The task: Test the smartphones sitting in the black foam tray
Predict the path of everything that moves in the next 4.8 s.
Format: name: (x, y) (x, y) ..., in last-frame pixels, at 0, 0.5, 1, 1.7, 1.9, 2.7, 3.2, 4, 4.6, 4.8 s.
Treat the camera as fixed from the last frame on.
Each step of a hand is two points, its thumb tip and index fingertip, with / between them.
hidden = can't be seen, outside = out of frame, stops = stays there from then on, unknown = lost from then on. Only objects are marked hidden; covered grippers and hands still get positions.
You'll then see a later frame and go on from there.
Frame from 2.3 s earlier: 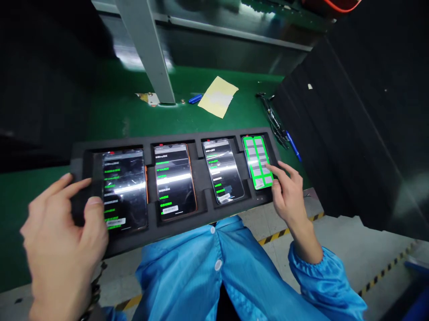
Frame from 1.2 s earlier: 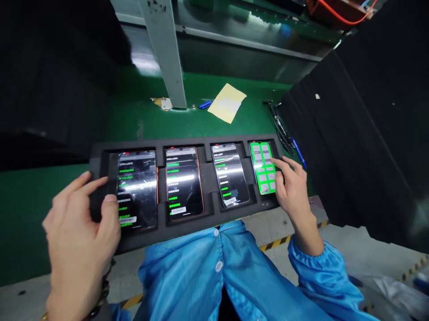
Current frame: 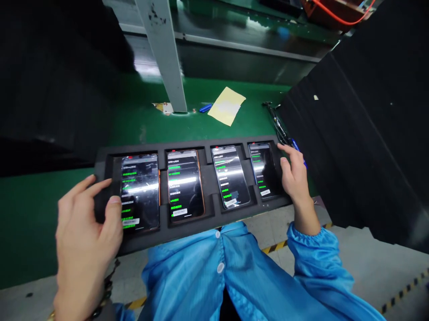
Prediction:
left hand: (121, 197)/(114, 179) (132, 206)/(128, 188) (215, 190)/(213, 172) (116, 208)/(131, 187) (118, 194)/(133, 176) (127, 196)/(147, 179) (171, 182)/(189, 169) (116, 190)/(135, 173) (113, 200)/(131, 179) (111, 199)/(130, 180)
right hand: (284, 160)/(278, 147) (278, 173)/(269, 160) (237, 175)/(228, 163) (247, 192)/(236, 178) (237, 181)/(227, 168) (233, 172)/(225, 160) (278, 185)/(267, 169) (220, 200)/(196, 192) (207, 179)/(188, 166) (208, 196)/(182, 185)

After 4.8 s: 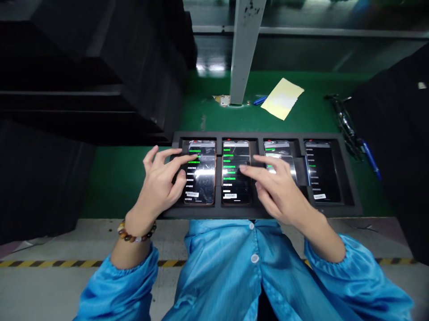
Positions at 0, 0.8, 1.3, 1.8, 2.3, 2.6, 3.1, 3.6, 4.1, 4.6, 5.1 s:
blue-edged smartphone: (280, 170) (280, 170) (280, 170) (280, 170) (282, 172) (278, 170) (286, 178) (299, 178) (312, 171) (284, 172) (281, 172)
left hand: (181, 172)/(195, 159) (177, 177)/(189, 168) (178, 175)/(185, 166) (186, 177)/(192, 165) (182, 176)/(190, 164) (181, 176)/(189, 165) stops
right hand: (260, 184)/(240, 169) (260, 188)/(241, 174) (316, 187)/(299, 169) (302, 184)/(292, 167) (293, 175)/(294, 157) (297, 170)/(289, 150) (320, 156)/(270, 150) (307, 162)/(268, 159) (359, 157)/(288, 157) (315, 153)/(283, 149) (308, 196)/(299, 179)

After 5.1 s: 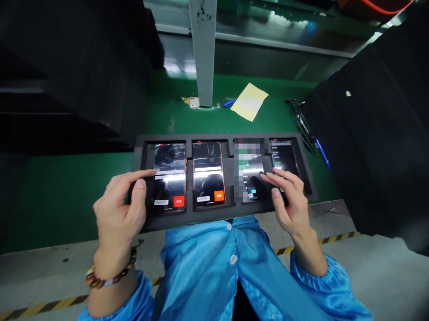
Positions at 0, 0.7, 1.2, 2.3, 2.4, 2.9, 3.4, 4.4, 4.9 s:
left hand: (144, 181)/(154, 173) (145, 181)/(152, 171) (144, 181)/(152, 171) (144, 181)/(153, 172) (145, 181)/(153, 171) (153, 183)/(156, 172) (157, 185)/(160, 172) (165, 182)/(161, 169) (175, 189)/(159, 166)
right hand: (274, 191)/(265, 176) (301, 180)/(289, 168) (299, 184)/(286, 176) (294, 166)/(284, 152) (298, 167)/(288, 153) (302, 173)/(288, 164) (266, 181)/(251, 168) (295, 175)/(295, 163) (303, 179)/(307, 161)

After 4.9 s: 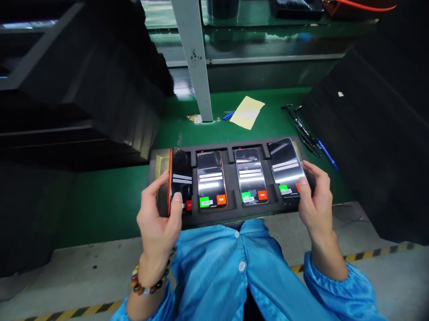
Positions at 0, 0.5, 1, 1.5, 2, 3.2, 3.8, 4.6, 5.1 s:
orange-edged smartphone: (212, 179) (212, 179) (212, 179) (219, 178) (220, 176) (215, 178) stops
left hand: (180, 193)/(167, 174) (171, 191)/(160, 177) (216, 196)/(207, 180) (220, 193)/(202, 174) (219, 196)/(201, 176) (167, 215)/(165, 203) (173, 199)/(168, 180) (160, 186)/(152, 170) (163, 185)/(151, 170)
right hand: (300, 180)/(303, 162) (275, 183)/(277, 165) (258, 187)/(259, 169) (258, 190)/(261, 170) (263, 186)/(264, 169) (310, 191)/(298, 179) (296, 173)/(286, 161) (237, 197)/(222, 185) (294, 175)/(286, 162)

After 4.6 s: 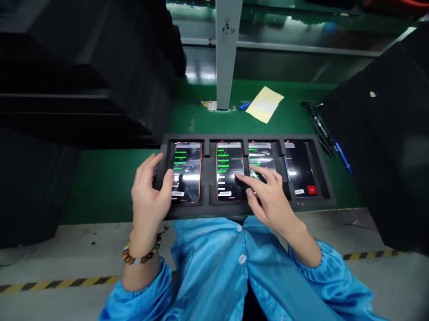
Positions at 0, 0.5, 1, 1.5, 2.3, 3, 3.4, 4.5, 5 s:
left hand: (172, 172)/(164, 155) (174, 172)/(162, 154) (201, 158)/(191, 132) (199, 153)/(193, 132) (241, 156)/(243, 131) (233, 153)/(234, 131) (232, 154)/(220, 126) (180, 171)/(184, 161) (181, 176)/(184, 160)
right hand: (251, 192)/(237, 178) (314, 175)/(305, 161) (311, 161)/(309, 150) (317, 161)/(310, 157) (274, 164)/(272, 152) (266, 165)/(272, 156) (288, 176)/(293, 155) (313, 176)/(306, 162) (305, 188)/(292, 175)

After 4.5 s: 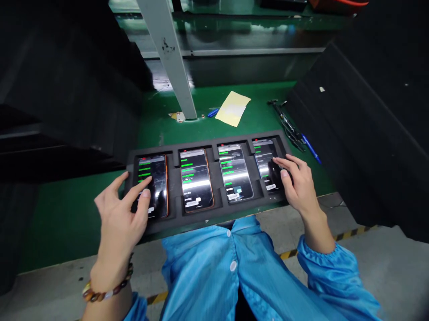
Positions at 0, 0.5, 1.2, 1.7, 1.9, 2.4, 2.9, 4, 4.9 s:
left hand: (148, 191)/(153, 179) (150, 197)/(152, 179) (146, 198)/(150, 182) (143, 199)/(153, 190) (146, 197)/(152, 181) (135, 191)/(137, 174) (140, 188)/(129, 173) (135, 187)/(126, 173) (130, 194)/(126, 178)
right hand: (282, 172)/(276, 160) (274, 186)/(262, 175) (252, 186)/(241, 175) (221, 201)/(207, 192) (209, 187)/(198, 178) (210, 190)/(195, 182) (230, 191)/(215, 182) (268, 187)/(256, 175) (212, 203)/(195, 191)

